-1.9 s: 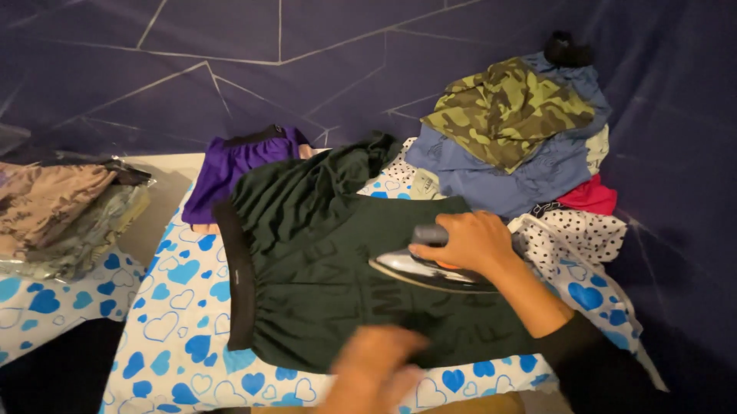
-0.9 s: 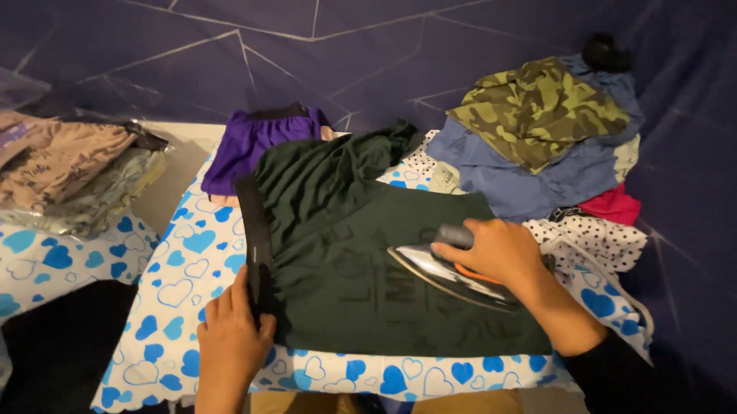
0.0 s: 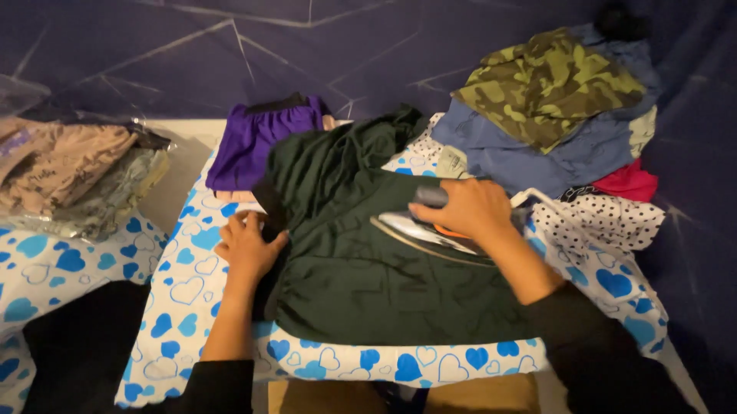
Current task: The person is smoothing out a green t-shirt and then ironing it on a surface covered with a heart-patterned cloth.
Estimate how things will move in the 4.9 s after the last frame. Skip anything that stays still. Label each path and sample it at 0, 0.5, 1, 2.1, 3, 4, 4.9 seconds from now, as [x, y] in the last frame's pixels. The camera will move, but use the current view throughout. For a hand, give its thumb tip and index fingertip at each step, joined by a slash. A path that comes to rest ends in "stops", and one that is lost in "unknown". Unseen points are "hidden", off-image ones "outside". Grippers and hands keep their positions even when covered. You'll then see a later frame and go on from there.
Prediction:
grey and orange clothes iron: [442, 230] [417, 234] [362, 249] [461, 228] [459, 241] [474, 302] [424, 305]
left hand: [289, 231]/[262, 218] [274, 214]/[260, 214] [276, 216]/[260, 221] [274, 229]/[254, 227] [418, 364]/[415, 334] [285, 305]/[244, 284] [288, 296]/[254, 263]
right hand: [417, 213]/[447, 198] [388, 220]/[417, 203] [327, 245]/[353, 223] [434, 209]/[467, 198] [439, 226]/[478, 216] [457, 293]/[492, 268] [400, 296]/[438, 277]

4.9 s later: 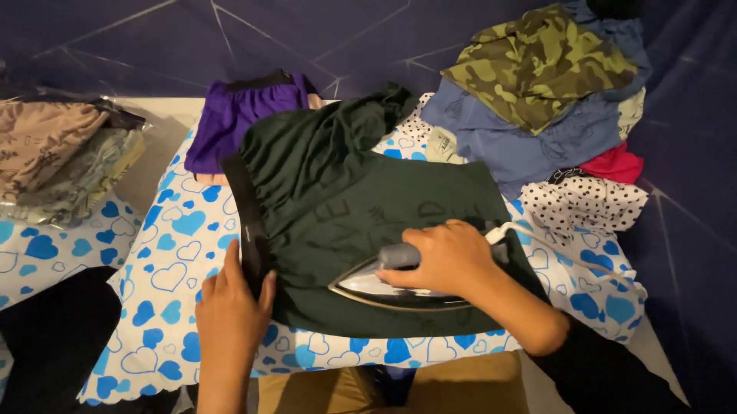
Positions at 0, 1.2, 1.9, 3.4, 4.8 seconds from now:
grey and orange clothes iron: [410, 282] [404, 239] [351, 226] [439, 199] [487, 239]
left hand: [269, 275]/[232, 242] [271, 234]/[269, 211] [264, 233]/[265, 210] [266, 229]/[266, 211] [265, 226]/[265, 211]
right hand: [385, 273]/[424, 254] [382, 232]/[411, 212] [320, 216]/[350, 199] [407, 175]/[443, 165] [461, 208]/[505, 213]

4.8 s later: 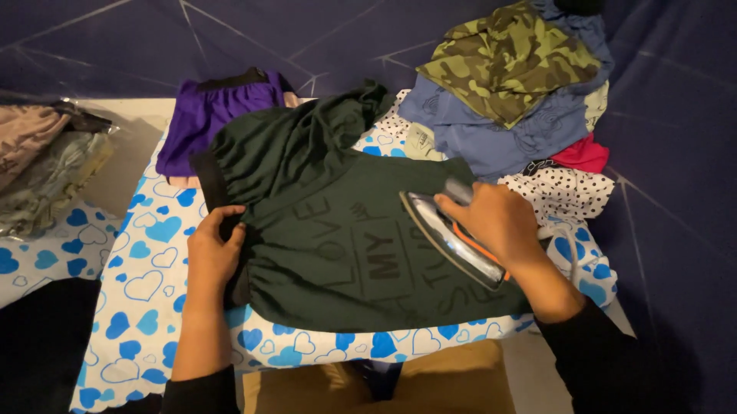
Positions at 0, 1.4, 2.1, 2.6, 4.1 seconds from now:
grey and orange clothes iron: [463, 232] [443, 259] [406, 233] [381, 226] [383, 212]
right hand: [436, 202]/[480, 206] [418, 248]/[454, 226] [382, 220]/[413, 200] [356, 214]/[387, 188] [353, 192]/[390, 180]

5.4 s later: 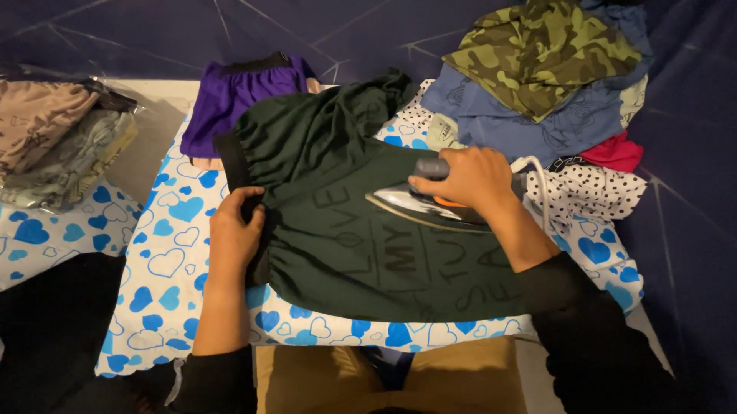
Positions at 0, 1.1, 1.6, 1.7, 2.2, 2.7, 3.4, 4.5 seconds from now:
grey and orange clothes iron: [440, 201] [367, 208] [381, 224] [403, 216] [468, 217] [479, 257] [476, 252] [451, 271]
left hand: [261, 211]/[261, 193] [261, 212]/[262, 196] [262, 212]/[263, 194] [262, 212]/[263, 194] [264, 209]/[264, 193] [262, 210]/[263, 193] [373, 325]/[359, 301] [338, 311]/[356, 290]
right hand: [415, 180]/[447, 167] [339, 197]/[371, 180] [353, 212]/[387, 191] [376, 201]/[410, 182] [442, 194]/[477, 184] [460, 238]/[493, 224] [453, 227]/[498, 224] [428, 265]/[460, 240]

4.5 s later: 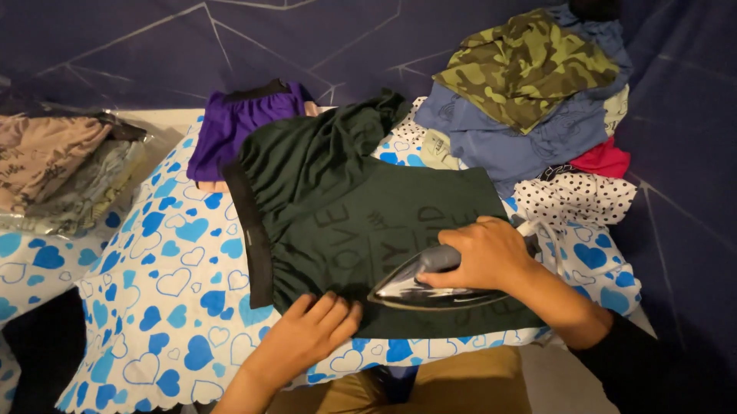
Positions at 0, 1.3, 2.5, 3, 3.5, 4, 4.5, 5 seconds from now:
grey and orange clothes iron: [449, 282] [363, 268] [352, 232] [402, 211] [441, 206] [457, 214] [480, 228] [484, 230]
left hand: [338, 323]/[355, 301] [275, 254]/[241, 233] [262, 223]/[267, 201] [261, 224]/[265, 202] stops
right hand: [426, 276]/[457, 251] [330, 268]/[354, 236] [323, 226]/[353, 204] [370, 190]/[408, 180] [416, 176]/[453, 174] [429, 183]/[470, 184] [456, 197]/[497, 197] [457, 201]/[499, 208]

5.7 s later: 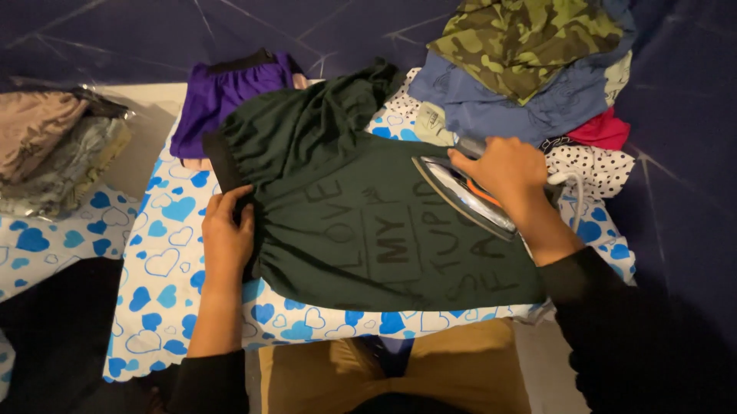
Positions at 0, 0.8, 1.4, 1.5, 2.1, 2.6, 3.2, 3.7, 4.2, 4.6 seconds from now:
grey and orange clothes iron: [474, 191] [459, 208] [438, 209] [429, 218] [365, 218] [334, 211] [417, 186] [454, 206] [469, 243] [469, 252]
right hand: [446, 155]/[489, 160] [432, 192]/[462, 175] [419, 206]/[443, 181] [410, 213]/[433, 185] [340, 212]/[367, 185] [293, 196]/[332, 178] [382, 160]/[424, 153] [424, 175]/[466, 167] [457, 242]/[478, 213] [455, 255]/[477, 223]

